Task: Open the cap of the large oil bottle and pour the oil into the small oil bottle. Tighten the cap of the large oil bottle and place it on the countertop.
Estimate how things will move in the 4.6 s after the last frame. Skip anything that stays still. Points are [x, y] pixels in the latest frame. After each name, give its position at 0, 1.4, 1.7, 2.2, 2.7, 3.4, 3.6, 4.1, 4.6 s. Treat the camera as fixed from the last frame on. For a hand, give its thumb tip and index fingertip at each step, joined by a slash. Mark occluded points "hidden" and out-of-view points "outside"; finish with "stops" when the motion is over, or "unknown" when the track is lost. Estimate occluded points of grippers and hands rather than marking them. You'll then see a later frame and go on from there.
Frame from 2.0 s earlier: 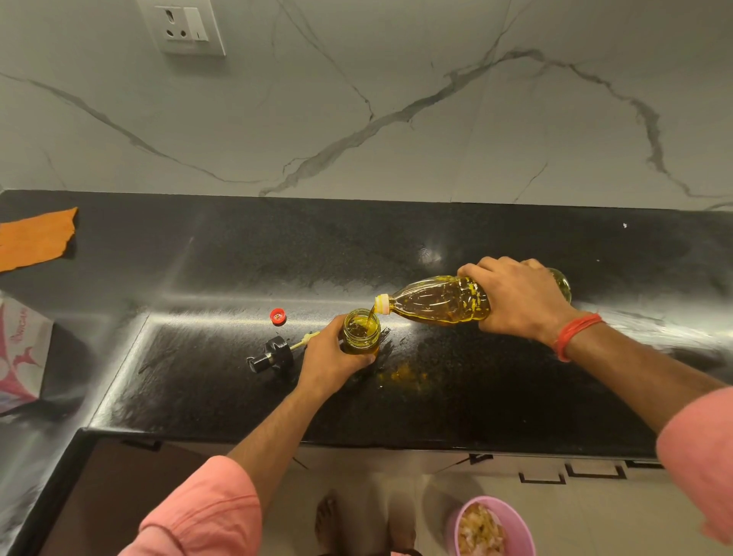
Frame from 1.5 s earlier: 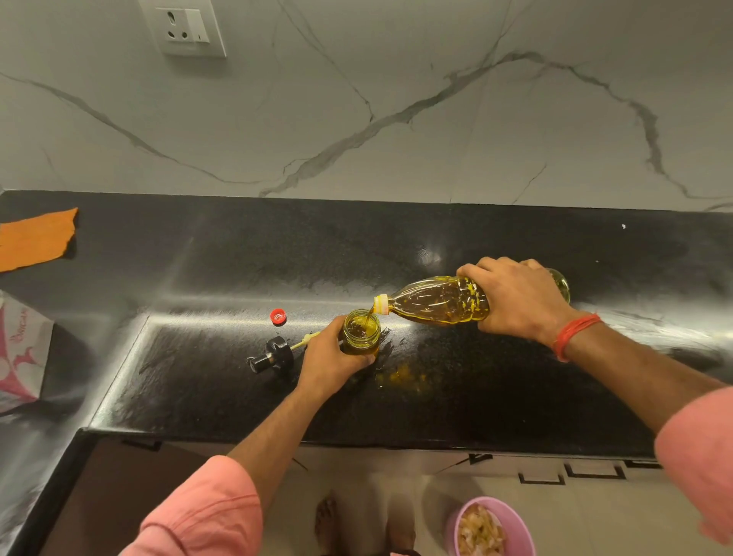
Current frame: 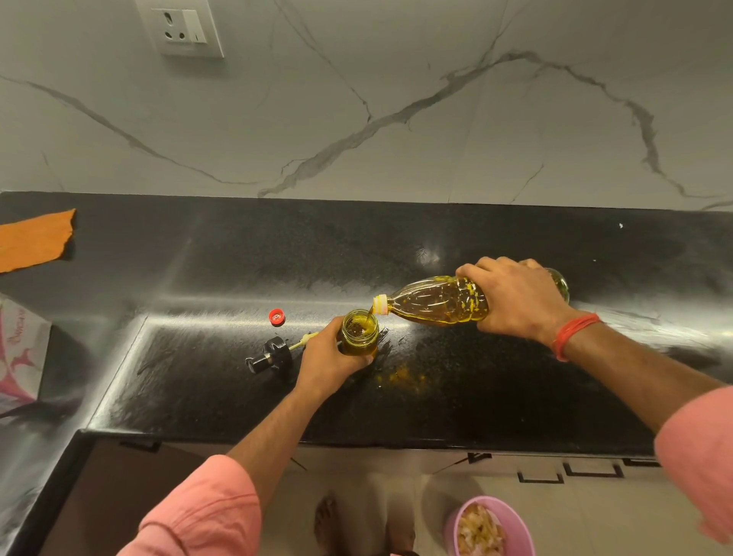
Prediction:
large plastic oil bottle: [468, 298] [466, 296] [461, 297] [437, 312] [436, 302] [458, 302] [460, 306] [460, 304] [467, 306]
red bottle cap: [276, 316] [276, 316] [276, 316] [276, 316] [276, 316] [278, 314] [279, 314] [286, 274] [476, 214]
left hand: [374, 359]/[359, 323] [374, 360]/[360, 325] [374, 360]/[359, 324] [373, 360]/[359, 326] [375, 361]/[354, 313] [278, 314]/[288, 295] [279, 316]/[291, 299] [286, 280]/[289, 273] [469, 234]/[474, 196]
right hand: [468, 325]/[455, 270] [464, 322]/[452, 268] [462, 324]/[449, 272] [438, 341]/[428, 292] [427, 338]/[434, 293] [424, 322]/[458, 290] [426, 327]/[460, 294] [428, 331]/[472, 284] [465, 264]/[477, 249]

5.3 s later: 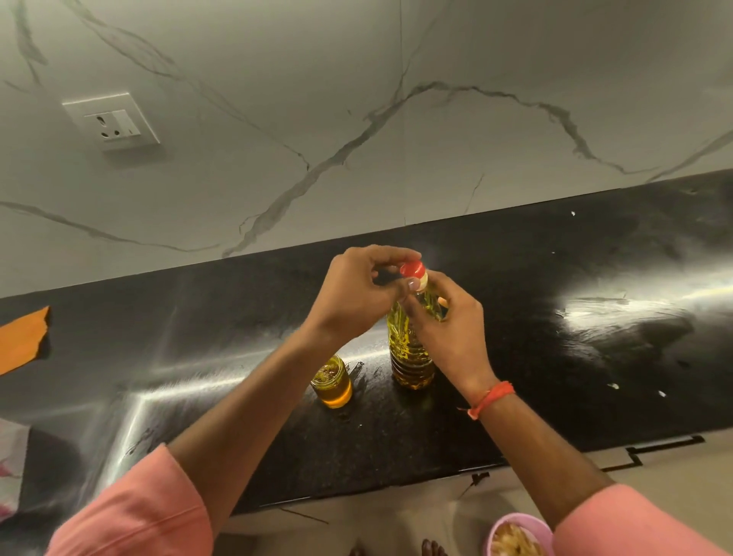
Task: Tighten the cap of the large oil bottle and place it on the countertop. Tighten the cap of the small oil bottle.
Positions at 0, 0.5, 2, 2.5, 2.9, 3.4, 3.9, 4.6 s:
black spray cap with tube: [252, 414] [252, 414] [252, 414] [252, 414] [252, 414] [251, 417] [241, 400] [303, 352]
left hand: [416, 280]/[419, 253] [411, 282]/[434, 264] [427, 270]/[408, 273] [395, 292]/[402, 252] [247, 354]/[250, 340] [274, 429]/[237, 386] [260, 417]/[239, 389] [300, 370]/[304, 328]
right hand: [401, 291]/[406, 272] [402, 292]/[407, 283] [400, 294]/[402, 286] [400, 297]/[405, 281] [407, 297]/[436, 251] [322, 409]/[344, 345] [306, 415]/[339, 348] [309, 396]/[320, 364]

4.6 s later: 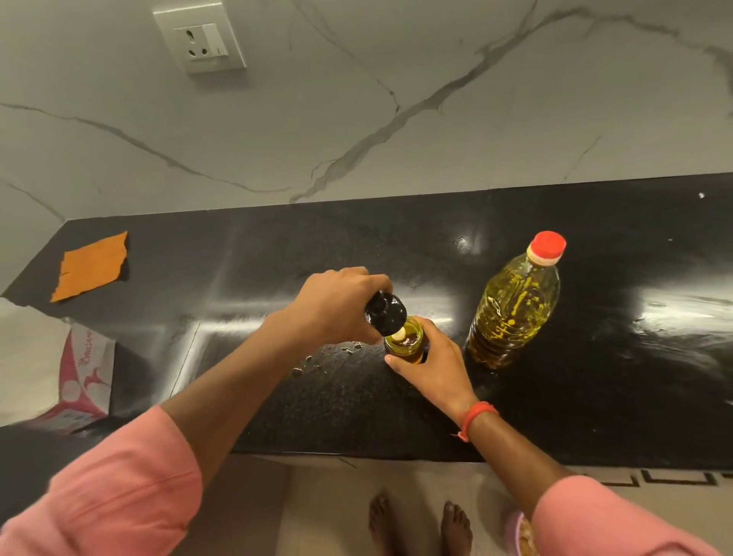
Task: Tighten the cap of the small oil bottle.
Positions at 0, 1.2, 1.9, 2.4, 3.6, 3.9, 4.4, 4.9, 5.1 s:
black spray cap with tube: [386, 313] [412, 335] [409, 333] [412, 331] [413, 331] [409, 335] [416, 331] [412, 328] [414, 334]
left hand: [383, 332]/[389, 288] [408, 337]/[415, 321] [403, 343]/[414, 319] [407, 346]/[403, 323] [404, 340]/[401, 314] [398, 334]/[423, 314] [406, 336]/[401, 319] [428, 334]/[387, 316] [404, 333]/[403, 322]

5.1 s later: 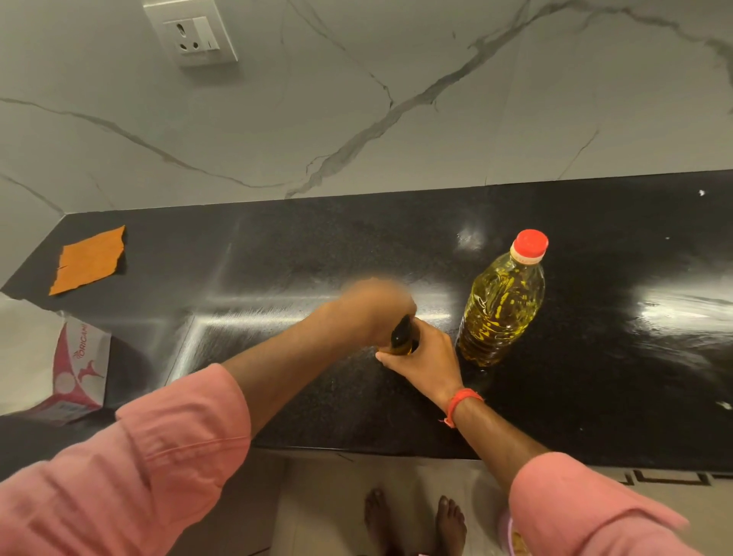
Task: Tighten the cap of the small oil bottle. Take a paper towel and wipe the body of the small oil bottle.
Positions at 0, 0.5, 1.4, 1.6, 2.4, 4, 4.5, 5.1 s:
left hand: [392, 329]/[391, 319] [413, 331]/[381, 314] [415, 345]/[375, 318] [411, 334]/[395, 285] [401, 333]/[384, 309] unknown

